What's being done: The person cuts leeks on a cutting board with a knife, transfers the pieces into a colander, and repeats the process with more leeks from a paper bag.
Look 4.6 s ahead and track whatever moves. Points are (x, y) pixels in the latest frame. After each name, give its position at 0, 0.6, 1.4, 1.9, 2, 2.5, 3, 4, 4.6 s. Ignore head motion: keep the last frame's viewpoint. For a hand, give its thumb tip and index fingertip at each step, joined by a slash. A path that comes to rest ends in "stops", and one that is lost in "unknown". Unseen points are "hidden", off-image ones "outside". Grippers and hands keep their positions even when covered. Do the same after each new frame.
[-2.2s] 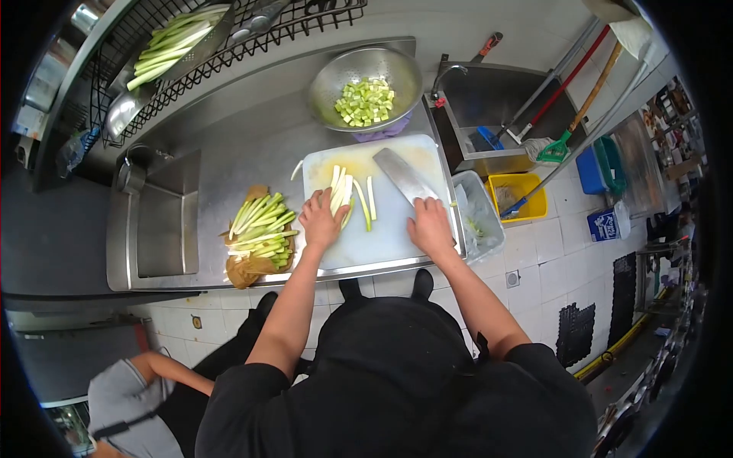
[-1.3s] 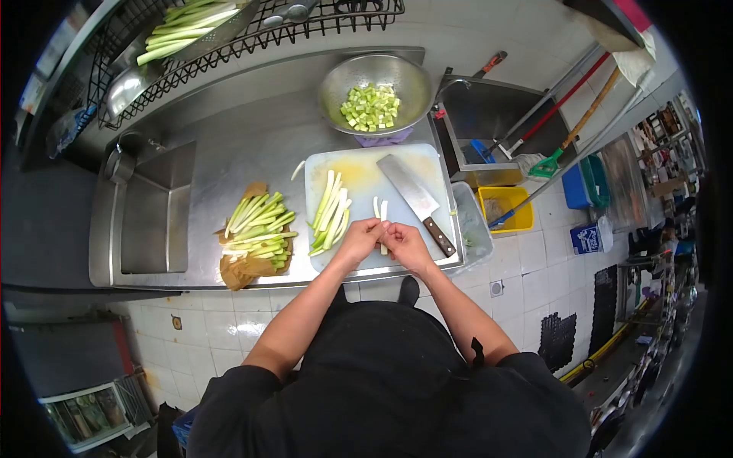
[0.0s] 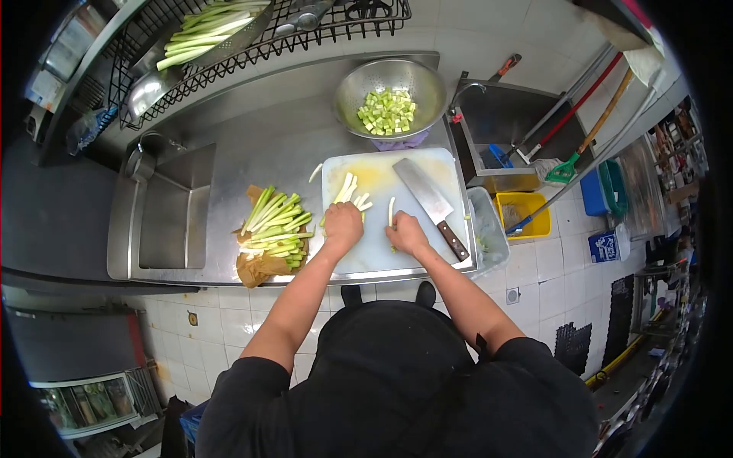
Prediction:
cleaver with wooden handle: (431, 204) (427, 198) (441, 232) (430, 234) (429, 232) (428, 228) (421, 226) (479, 220) (442, 242)
small bunch of leek stalks: (353, 210) (387, 218) (402, 231) (401, 231) (402, 231) (403, 231) (404, 231) (421, 235) (419, 236)
left hand: (351, 214)/(347, 209) (395, 222)/(385, 213) (407, 238)/(403, 226) (406, 235)/(406, 223) (406, 235)/(407, 223) (408, 232)/(412, 220) (408, 232)/(413, 220) (428, 237)/(431, 224) (424, 238)/(428, 227)
right hand: (387, 228)/(396, 224) (430, 224)/(439, 207) (453, 261)/(457, 254) (440, 267)/(444, 259) (436, 264)/(442, 254) (442, 262)/(445, 256) (435, 258)/(436, 250) (478, 256)/(485, 252) (457, 281)/(459, 271)

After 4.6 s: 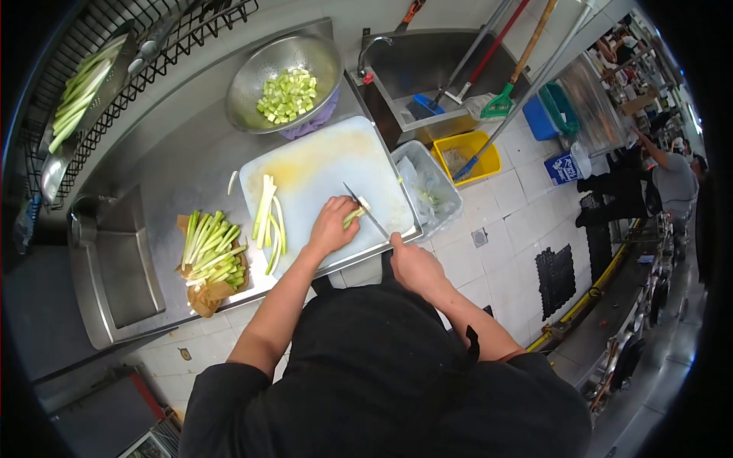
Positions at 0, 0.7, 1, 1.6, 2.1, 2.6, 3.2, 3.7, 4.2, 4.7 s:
cleaver with wooden handle: (372, 219) (374, 180) (372, 204) (352, 205) (357, 220) (344, 211) (349, 232) (333, 213) (367, 200) (332, 232)
small bunch of leek stalks: (350, 216) (345, 214) (345, 219) (343, 220) (338, 224) (335, 225) (330, 230) (327, 230) (325, 233) (321, 237)
left hand: (355, 217)/(356, 205) (350, 218)/(347, 201) (347, 224)/(347, 209) (347, 223)/(345, 208) (339, 229)/(338, 215) (338, 229)/(336, 214) (333, 231)/(329, 219) (332, 230)/(327, 218) (324, 239)/(319, 226) (325, 236)/(321, 227)
right hand: (401, 255)/(400, 243) (391, 220)/(395, 211) (394, 238)/(397, 229) (375, 235)/(376, 226) (389, 255)/(388, 243) (369, 239)/(369, 230) (383, 264)/(382, 254) (359, 243)/(358, 233) (389, 235)/(392, 222) (366, 263)/(363, 251)

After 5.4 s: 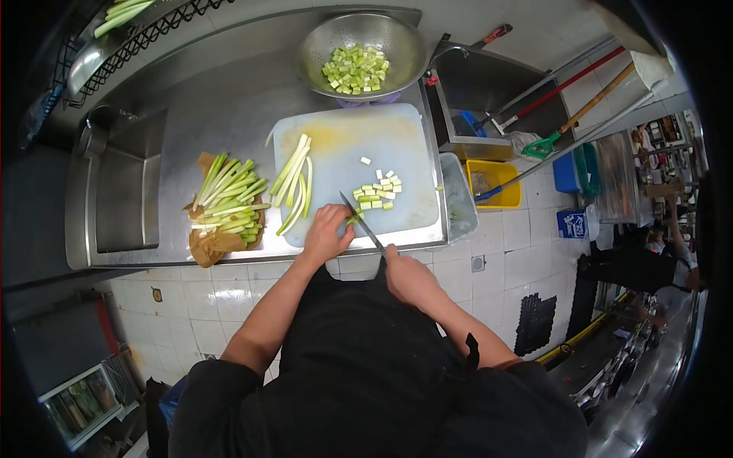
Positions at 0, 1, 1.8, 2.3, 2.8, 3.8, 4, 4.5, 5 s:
cleaver with wooden handle: (368, 230) (371, 231) (384, 199) (409, 170) (437, 209) (454, 220) (456, 221) (455, 216) (442, 221)
green leek end scraps: hidden hidden (339, 223) (336, 222) (492, 178) hidden hidden hidden hidden
left hand: (350, 222)/(348, 213) (345, 220)/(345, 213) (346, 219)/(345, 212) (341, 222)/(343, 215) (496, 176)/(498, 169) (376, 161)/(371, 156) (387, 173)/(383, 170) (376, 171)/(371, 169) (483, 174)/(485, 163)
right hand: (393, 268)/(393, 252) (400, 265)/(402, 258) (401, 240)/(403, 233) (422, 205)/(424, 197) (440, 231)/(441, 226) (462, 245)/(462, 248) (464, 245)/(463, 247) (464, 243)/(462, 244) (447, 245)/(444, 239)

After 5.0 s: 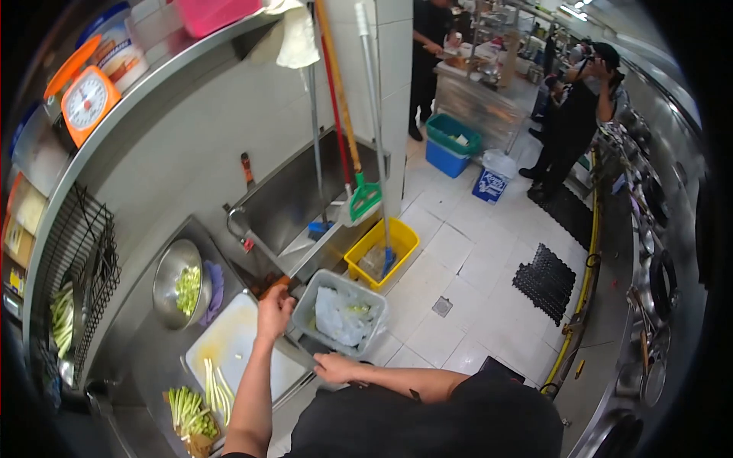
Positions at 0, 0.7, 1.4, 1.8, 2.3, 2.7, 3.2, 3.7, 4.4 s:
cleaver with wooden handle: (298, 353) (300, 352) (276, 364) (279, 370) (195, 309) (266, 348) (262, 344) (265, 346) (258, 351)
pile of chopped leek pieces: (256, 371) (256, 371) (265, 364) (265, 352) (183, 282) (182, 297) hidden hidden hidden
short leek piece: hidden hidden (238, 379) (238, 379) (238, 379) (238, 379) (238, 379) (239, 368) (156, 320)
left hand: (290, 299)/(286, 289) (236, 355)/(230, 351) (258, 353)/(247, 347) (256, 343)/(253, 340) (170, 267)/(172, 267) (152, 290)/(155, 288) (245, 380)/(247, 369) (248, 372)/(248, 366) (160, 316)/(155, 307)
right hand: (314, 366)/(316, 360) (314, 364)/(321, 364) (285, 379)/(294, 379) (281, 381)/(282, 381) (198, 318)/(204, 312) (279, 364)/(286, 360) stops

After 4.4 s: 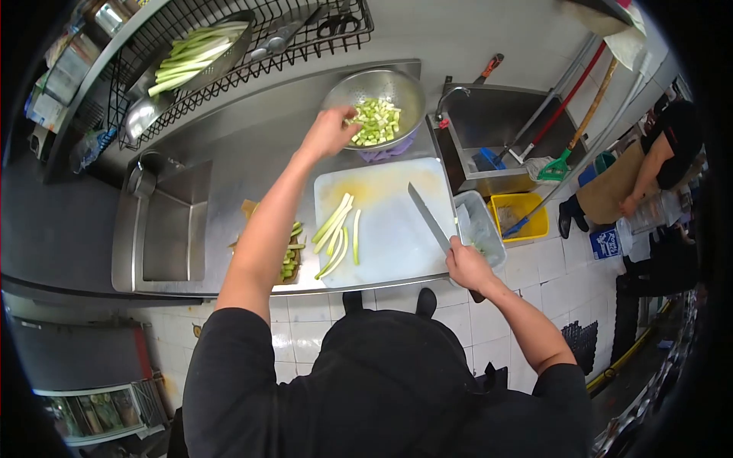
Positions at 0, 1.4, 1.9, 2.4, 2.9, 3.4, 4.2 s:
cleaver with wooden handle: (433, 224) (447, 236) (430, 238) (429, 242) (445, 226) (442, 230) (440, 233)
small bunch of leek stalks: (333, 222) (390, 218) (391, 230) stops
left hand: (357, 120)/(352, 108) (400, 218)/(403, 208) (398, 235)/(400, 227) (408, 236)/(414, 225) (406, 234)/(409, 224) (404, 246)/(404, 242) (388, 223)/(385, 219)
right hand: (449, 254)/(455, 249) (452, 263)/(454, 264) (439, 268)/(443, 265) (442, 276)/(446, 269) (451, 261)/(454, 256) stops

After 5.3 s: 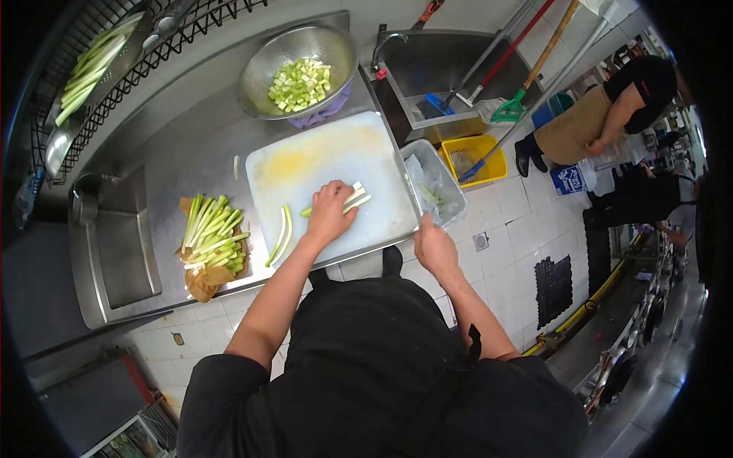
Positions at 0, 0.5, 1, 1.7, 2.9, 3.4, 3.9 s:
cleaver with wooden handle: (412, 195) (374, 202) (369, 213) (357, 198) (412, 199) (392, 193) (367, 212)
left hand: (354, 206)/(351, 197) (353, 210)/(349, 198) (350, 210)/(352, 197) (349, 208)/(349, 196) (345, 212)/(358, 199) (340, 212)/(342, 189) (339, 218)/(340, 203)
right hand: (418, 231)/(424, 227) (394, 231)/(398, 226) (392, 247)/(397, 241) (382, 230)/(383, 223) (419, 228)/(425, 225) (405, 226)/(412, 223) (387, 246)/(394, 241)

